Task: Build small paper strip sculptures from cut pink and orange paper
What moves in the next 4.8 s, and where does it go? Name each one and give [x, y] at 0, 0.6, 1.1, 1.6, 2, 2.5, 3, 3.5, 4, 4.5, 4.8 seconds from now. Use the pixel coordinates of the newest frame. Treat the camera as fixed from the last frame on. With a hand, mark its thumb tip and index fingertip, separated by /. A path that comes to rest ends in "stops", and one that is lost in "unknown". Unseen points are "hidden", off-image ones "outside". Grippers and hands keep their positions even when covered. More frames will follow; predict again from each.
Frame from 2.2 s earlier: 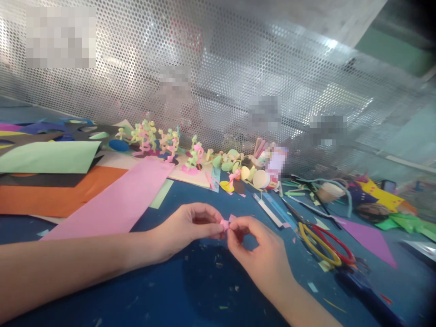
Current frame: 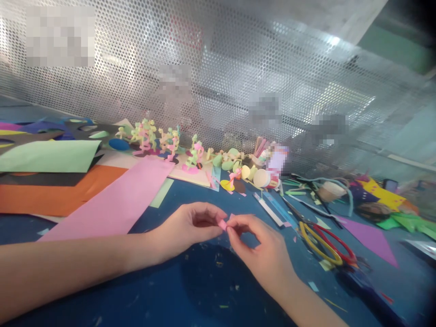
small folded pink paper piece: [223, 224] [225, 234] [225, 225] [226, 230] [225, 223] [226, 232] [226, 224] [226, 229] [224, 228] [223, 222] [222, 221]
left hand: [224, 229]/[225, 220] [226, 236]/[228, 232] [226, 230]/[227, 224] [227, 234]/[224, 227] [224, 225]/[227, 222] [225, 234]/[230, 231] [222, 222]/[225, 222] [224, 229]/[225, 228] [223, 226]/[223, 225] stops
right hand: [234, 230]/[228, 227] [236, 236]/[231, 239] [236, 231]/[231, 228] [235, 234]/[230, 237] [235, 230]/[231, 227] [234, 234]/[230, 237] [231, 229]/[232, 228] [230, 229]/[230, 233] [231, 228]/[229, 231] [260, 219]/[255, 221] [358, 263]/[363, 255]

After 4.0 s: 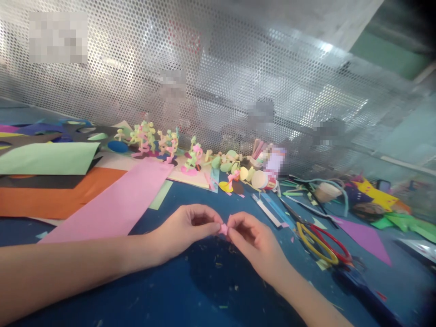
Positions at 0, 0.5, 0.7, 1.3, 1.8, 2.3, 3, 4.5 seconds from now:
small folded pink paper piece: [223, 229] [223, 223] [222, 222] [219, 217] [218, 212] [218, 213] [218, 213] [226, 207]
blue hot glue gun: [357, 284] [357, 284] [357, 284] [323, 268] [283, 249] [266, 243] [264, 242] [366, 274]
left hand: [223, 227]/[223, 226] [225, 226]/[222, 223] [225, 226]/[222, 223] [223, 219]/[220, 216] [217, 211]/[219, 208] [216, 211]/[219, 209] [217, 211]/[220, 210] [228, 210]/[227, 200]
right hand: [231, 229]/[229, 232] [259, 220]/[254, 222] [354, 263]/[359, 255] unknown

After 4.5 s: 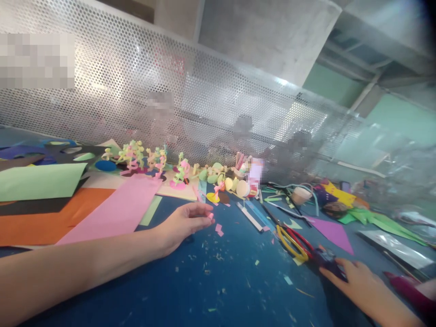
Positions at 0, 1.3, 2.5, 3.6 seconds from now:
small folded pink paper piece: [211, 216] [223, 189] [224, 182] hidden
paper sculpture with yellow round base: [215, 194] hidden [217, 193] [218, 185]
left hand: [213, 219]/[212, 210] [219, 193]/[223, 189] [224, 183]/[224, 183] [221, 175]/[220, 179]
right hand: [323, 262]/[331, 261] [224, 191]/[227, 194] [228, 186]/[227, 185] [231, 185]/[231, 186]

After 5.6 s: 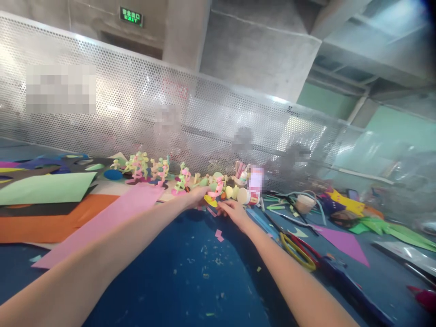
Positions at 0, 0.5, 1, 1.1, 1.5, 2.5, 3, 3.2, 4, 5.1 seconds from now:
paper sculpture with yellow round base: [214, 194] [223, 186] [226, 186] [225, 187] [224, 187] [224, 188] [224, 189] [223, 190] [227, 188] [227, 188]
right hand: [218, 202]/[216, 204] [225, 195]/[222, 194] [229, 195]/[226, 195] [229, 195]/[226, 194] [229, 195]/[226, 195] [225, 197]/[224, 201] [225, 198]/[224, 203] [225, 197]/[224, 202] [229, 196]/[228, 201] [230, 196]/[226, 196]

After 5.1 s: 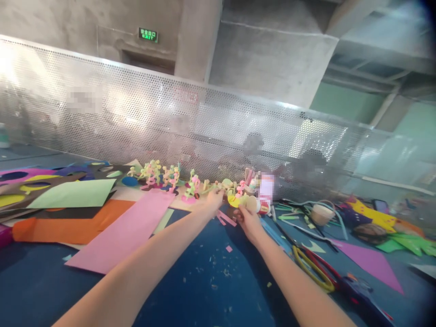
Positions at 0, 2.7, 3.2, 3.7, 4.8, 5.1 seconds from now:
paper sculpture with yellow round base: [236, 195] [144, 180] stops
paper sculpture with pink round base: [191, 189] [191, 189] [192, 190] [188, 189] [185, 182] [186, 182]
right hand: [239, 204]/[236, 204] [229, 206]/[229, 217] stops

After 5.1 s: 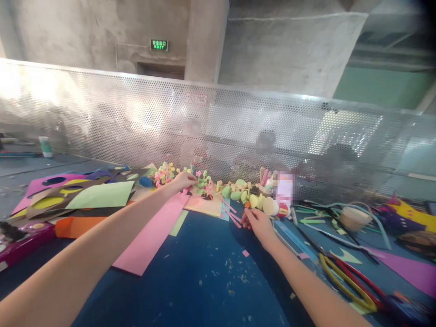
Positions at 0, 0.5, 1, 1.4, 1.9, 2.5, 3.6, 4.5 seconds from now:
large pink paper sheet: [150, 236] [150, 236] [150, 236] [150, 236] [143, 237] [147, 275] [206, 243] [213, 223]
left hand: [199, 182]/[197, 183] [201, 183]/[200, 182] [200, 184]/[199, 182] [195, 179]/[196, 178] [177, 206]/[178, 198] [193, 249]/[199, 232] [210, 290]/[217, 246] [205, 270]/[217, 244]
right hand: [245, 207]/[244, 219] [245, 207]/[243, 219] [245, 207]/[244, 219] [245, 208]/[243, 219] [244, 209]/[243, 221] [241, 209]/[243, 222] [235, 213]/[234, 214] [257, 199]/[257, 200]

